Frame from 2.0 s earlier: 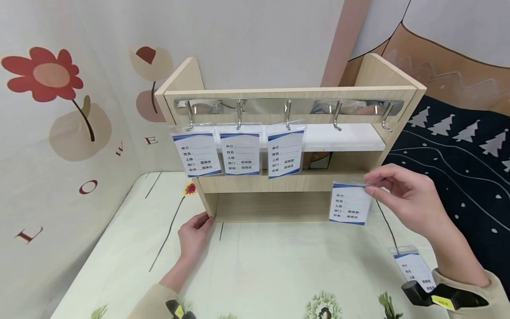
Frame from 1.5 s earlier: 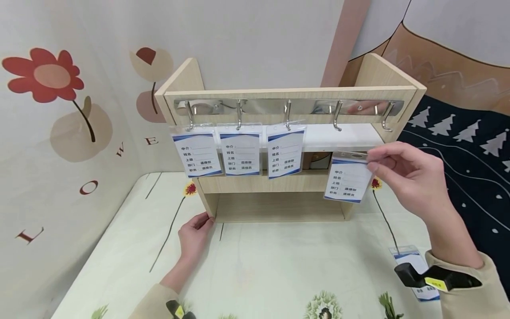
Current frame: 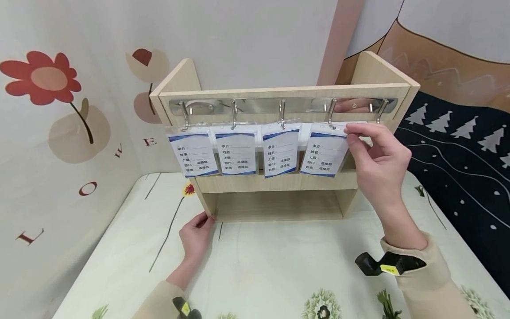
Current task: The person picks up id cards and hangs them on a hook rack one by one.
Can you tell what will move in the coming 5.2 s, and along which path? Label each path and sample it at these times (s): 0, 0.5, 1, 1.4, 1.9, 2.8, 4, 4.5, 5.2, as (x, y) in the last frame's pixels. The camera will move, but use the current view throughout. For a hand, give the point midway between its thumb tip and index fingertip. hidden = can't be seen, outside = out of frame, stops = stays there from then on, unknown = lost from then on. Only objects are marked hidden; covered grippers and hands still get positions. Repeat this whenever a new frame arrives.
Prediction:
blue and white ID card in clear sleeve: (325, 152) (322, 155) (324, 157) (326, 158) (329, 157) (332, 161) (324, 152) (324, 147) (324, 147)
right hand: (342, 132) (339, 130) (339, 130) (334, 132) (335, 131) (337, 130) (335, 131) (350, 143) (376, 174)

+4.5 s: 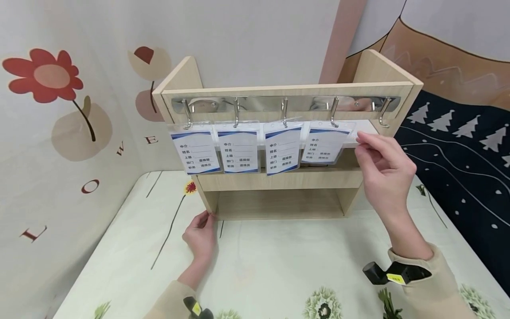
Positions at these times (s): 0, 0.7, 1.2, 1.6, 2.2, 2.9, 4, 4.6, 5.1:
right hand: (352, 141) (378, 173) (387, 211) (397, 228) (396, 243) (397, 246) stops

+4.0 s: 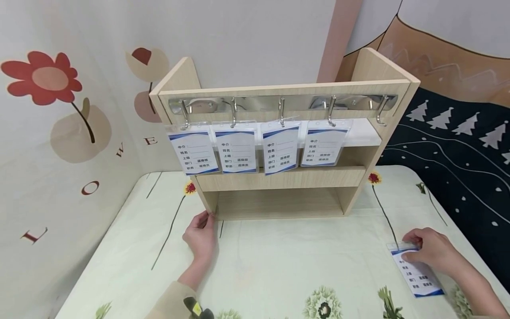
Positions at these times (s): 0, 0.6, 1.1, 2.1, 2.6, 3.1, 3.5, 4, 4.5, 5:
blue and white ID card in clear sleeve: (416, 270) (416, 271) (410, 271) (389, 261) (376, 251) (373, 226) (372, 216) (376, 201) (379, 179) (377, 165)
right hand: (397, 249) (401, 248) (398, 247) (383, 236) (378, 225) (383, 207) (385, 197) (390, 183) (396, 159) (395, 143)

